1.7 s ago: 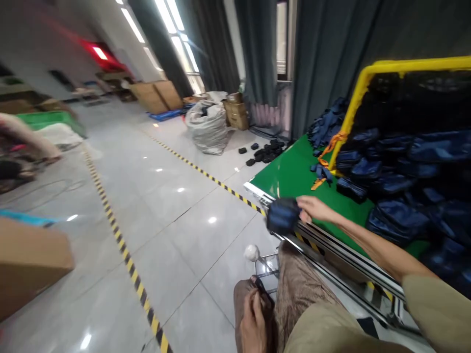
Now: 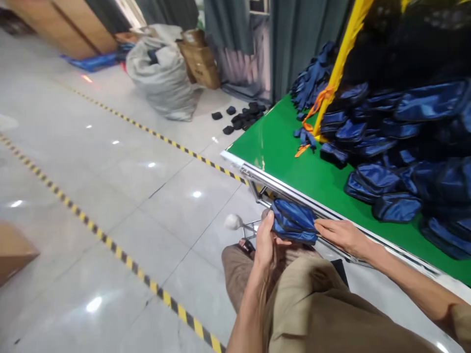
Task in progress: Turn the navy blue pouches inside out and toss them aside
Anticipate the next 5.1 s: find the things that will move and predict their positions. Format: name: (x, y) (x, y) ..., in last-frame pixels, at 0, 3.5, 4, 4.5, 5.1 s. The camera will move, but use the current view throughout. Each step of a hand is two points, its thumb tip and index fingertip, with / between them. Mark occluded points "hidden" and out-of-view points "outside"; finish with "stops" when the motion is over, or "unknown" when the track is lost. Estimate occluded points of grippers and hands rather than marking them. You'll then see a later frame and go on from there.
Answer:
navy blue pouch: (294, 222) (240, 226) (238, 226) (234, 226) (277, 283)
right hand: (322, 231)/(313, 229) (239, 208)/(245, 216) unknown

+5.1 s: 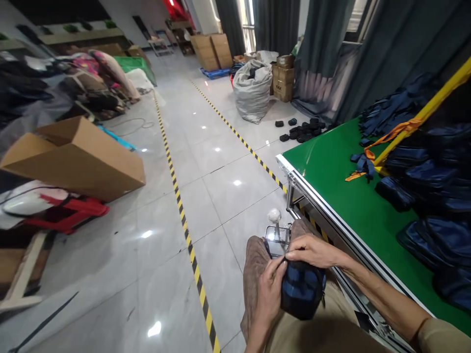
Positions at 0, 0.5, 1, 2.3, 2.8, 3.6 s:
navy blue pouch: (302, 287) (297, 287) (296, 278) (306, 222) hidden hidden
navy blue pouch: (453, 287) (453, 287) (453, 287) (453, 287) outside (392, 271)
right hand: (284, 255)/(296, 265) (300, 259)/(293, 261) (306, 241)/(304, 244) (319, 207)/(312, 208) (456, 252)/(470, 247) (425, 263)/(436, 284)

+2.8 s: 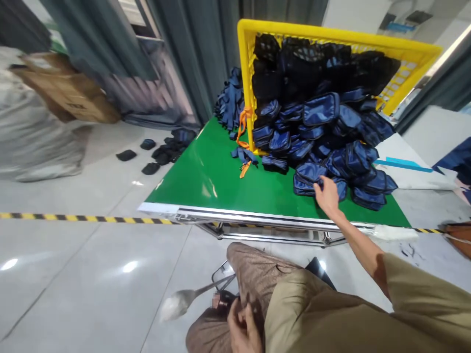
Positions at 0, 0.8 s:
navy blue pouch: (335, 188) (305, 225)
left hand: (245, 304)/(236, 302) (278, 259)/(274, 249)
right hand: (316, 185)/(318, 176) (310, 210)/(320, 219)

